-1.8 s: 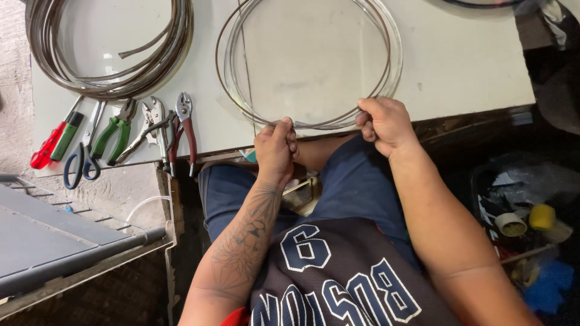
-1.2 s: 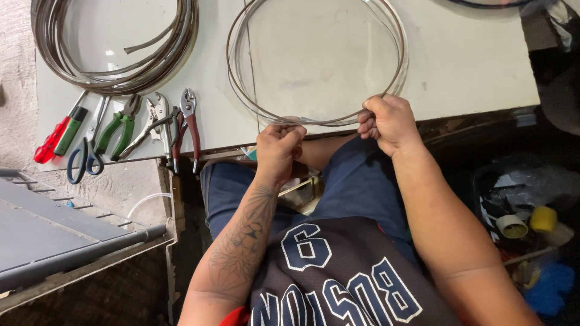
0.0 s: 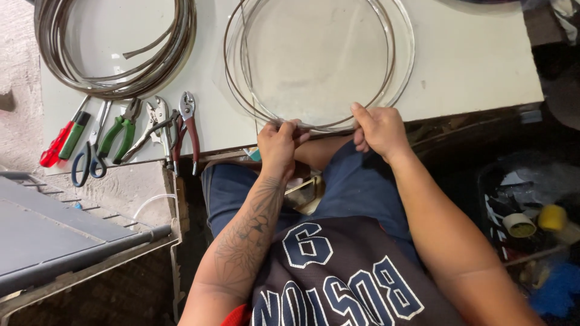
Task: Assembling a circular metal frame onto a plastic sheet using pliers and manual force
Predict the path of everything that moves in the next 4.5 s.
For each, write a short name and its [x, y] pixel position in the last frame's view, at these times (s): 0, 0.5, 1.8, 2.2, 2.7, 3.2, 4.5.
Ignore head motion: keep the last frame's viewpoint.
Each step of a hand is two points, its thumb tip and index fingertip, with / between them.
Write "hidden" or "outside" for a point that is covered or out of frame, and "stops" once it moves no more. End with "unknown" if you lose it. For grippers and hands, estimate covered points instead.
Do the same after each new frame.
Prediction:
left hand: [294, 121]/[292, 122] [283, 119]/[282, 122] [302, 115]/[299, 117] [302, 114]/[298, 118] [303, 119]/[298, 121] [305, 130]/[300, 134] [301, 132]/[300, 137]
right hand: [352, 104]/[355, 133] [392, 93]/[407, 78] [357, 117]/[359, 102] [315, 119]/[309, 119] [329, 124]/[324, 134] [324, 120]/[326, 127] [314, 128]/[316, 149]

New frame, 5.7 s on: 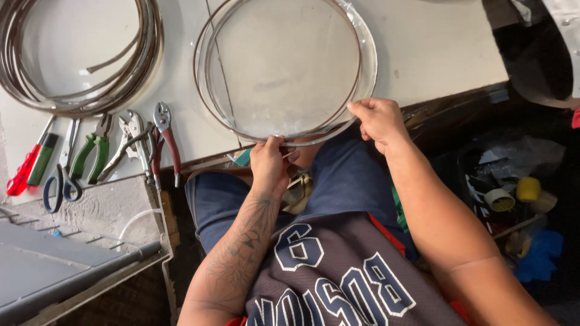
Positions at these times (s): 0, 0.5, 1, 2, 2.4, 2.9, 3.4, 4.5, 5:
left hand: [280, 135]/[284, 139] [281, 137]/[279, 142] [283, 141]/[281, 139] [282, 140]/[280, 141] [278, 143]/[278, 144] [281, 144]/[281, 144] [279, 145]/[276, 147] [280, 148]/[279, 152] [274, 160]/[276, 157]
right hand: [349, 104]/[352, 110] [351, 106]/[355, 109] [355, 119]/[360, 119] [295, 149]/[298, 142] [292, 148]/[296, 145] [311, 166]/[318, 168] [282, 148]/[283, 151] [288, 144]/[286, 159] [291, 145]/[288, 159]

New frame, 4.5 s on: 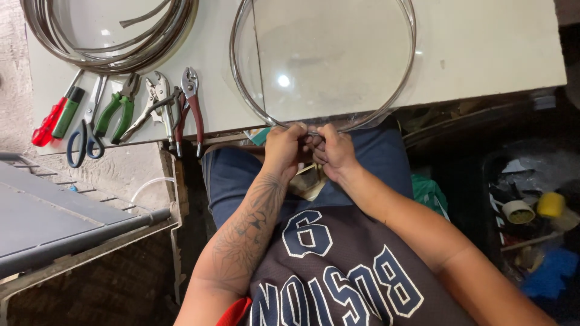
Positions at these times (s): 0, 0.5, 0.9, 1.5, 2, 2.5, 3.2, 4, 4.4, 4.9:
silver locking pliers: [158, 104] [158, 104] [158, 104] [158, 104] [159, 103] [158, 105] [113, 82] [101, 107] [175, 145] [297, 163]
left hand: [306, 128]/[305, 132] [299, 140]/[300, 137] [304, 126]/[304, 138] [166, 133]/[135, 115] [190, 147]/[144, 105] [186, 155]/[140, 107] [121, 114]/[106, 65] [114, 138]/[88, 112] [190, 192]/[194, 162] [303, 199]/[303, 162]
right hand: [316, 125]/[311, 141] [318, 127]/[313, 140] [319, 125]/[315, 139] [322, 126]/[317, 141] [322, 126]/[316, 139] [321, 126]/[317, 140] [324, 129]/[325, 143] [323, 128]/[325, 142] [319, 125]/[315, 139] [319, 124]/[316, 139]

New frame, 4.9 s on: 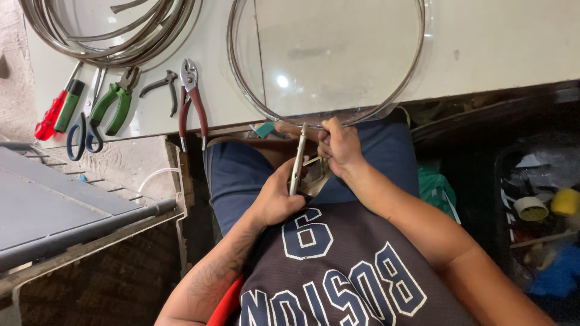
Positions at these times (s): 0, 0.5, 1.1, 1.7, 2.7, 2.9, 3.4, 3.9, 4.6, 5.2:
left hand: [303, 199]/[305, 159] [302, 196]/[304, 162] [305, 190]/[308, 174] [303, 186]/[306, 170] [304, 186]/[305, 163] [300, 185]/[302, 170] [298, 187]/[300, 173] [308, 184]/[303, 182] [305, 182]/[305, 181] [302, 181]/[303, 174]
right hand: [322, 120]/[318, 136] [322, 119]/[318, 135] [321, 119]/[317, 135] [319, 122]/[314, 135] [311, 120]/[311, 131] [312, 121]/[311, 132] [312, 122]/[310, 133] [311, 121]/[310, 131] [336, 145]/[334, 153] [322, 126]/[322, 139]

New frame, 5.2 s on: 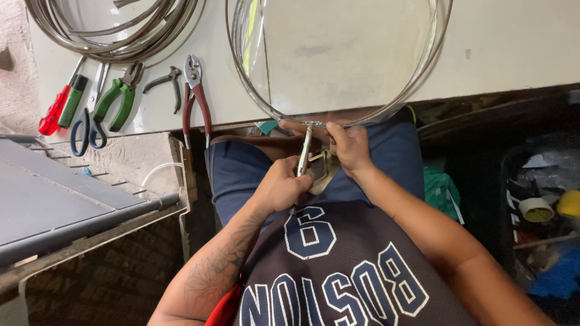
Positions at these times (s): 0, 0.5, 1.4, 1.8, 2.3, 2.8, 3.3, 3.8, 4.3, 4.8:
circular metal frame with clear plastic sheet: [337, 38] [337, 38] [336, 40] [336, 41] [333, 47] [322, 46] [317, 45] [323, 52] [326, 53] [327, 55]
silver locking pliers: [304, 158] [304, 158] [307, 157] [311, 161] [309, 161] [309, 164] [307, 170] [307, 174] stops
red-handled slip-joint pliers: [195, 95] [195, 95] [195, 95] [195, 97] [188, 114] [286, 159] stops
left hand: [307, 181]/[309, 173] [309, 184]/[311, 175] [319, 154]/[297, 180] [226, 122]/[183, 108] [209, 140]/[202, 144] [281, 177]/[292, 162] [283, 167]/[297, 152] [284, 161]/[288, 162] [283, 164]/[283, 168] [284, 163]/[284, 167]
right hand: [329, 124]/[328, 138] [326, 123]/[320, 133] [305, 194]/[283, 199] [297, 211]/[290, 208] [290, 207]/[289, 209] [286, 204]/[296, 222] [287, 210]/[301, 232] [286, 216]/[300, 240] [282, 213]/[292, 238] [281, 209]/[289, 238]

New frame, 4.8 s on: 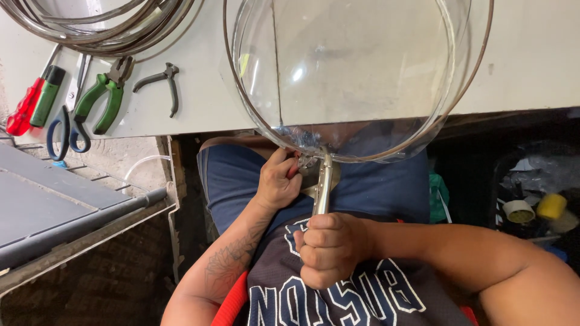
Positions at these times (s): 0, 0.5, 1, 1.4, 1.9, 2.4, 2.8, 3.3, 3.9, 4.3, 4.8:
circular metal frame with clear plastic sheet: [350, 62] [354, 62] [356, 60] [359, 53] [355, 50] stops
silver locking pliers: [323, 196] [324, 194] [323, 188] [319, 173] [314, 163] [315, 164] [313, 164] [312, 163] [307, 163] [308, 163] [315, 170]
red-handled slip-joint pliers: [295, 167] [296, 168] [295, 169] [286, 163] [283, 158] [294, 155] [295, 155] [293, 157] stops
left hand: [292, 172]/[292, 177] [291, 171]/[294, 176] [292, 176]/[292, 181] [282, 184]/[291, 175] [279, 182]/[289, 172] [291, 170]/[297, 164] [294, 166]/[302, 167] [293, 166]/[298, 170] [294, 170]/[296, 171] stops
right hand: [299, 235]/[309, 268] [300, 230]/[310, 263] [296, 231]/[306, 259] [290, 216]/[302, 233] [288, 209]/[294, 217] [288, 206]/[295, 220] [290, 203]/[297, 228] [286, 203]/[295, 228] [278, 207]/[289, 224] [281, 217]/[287, 224] [290, 216]/[283, 243]

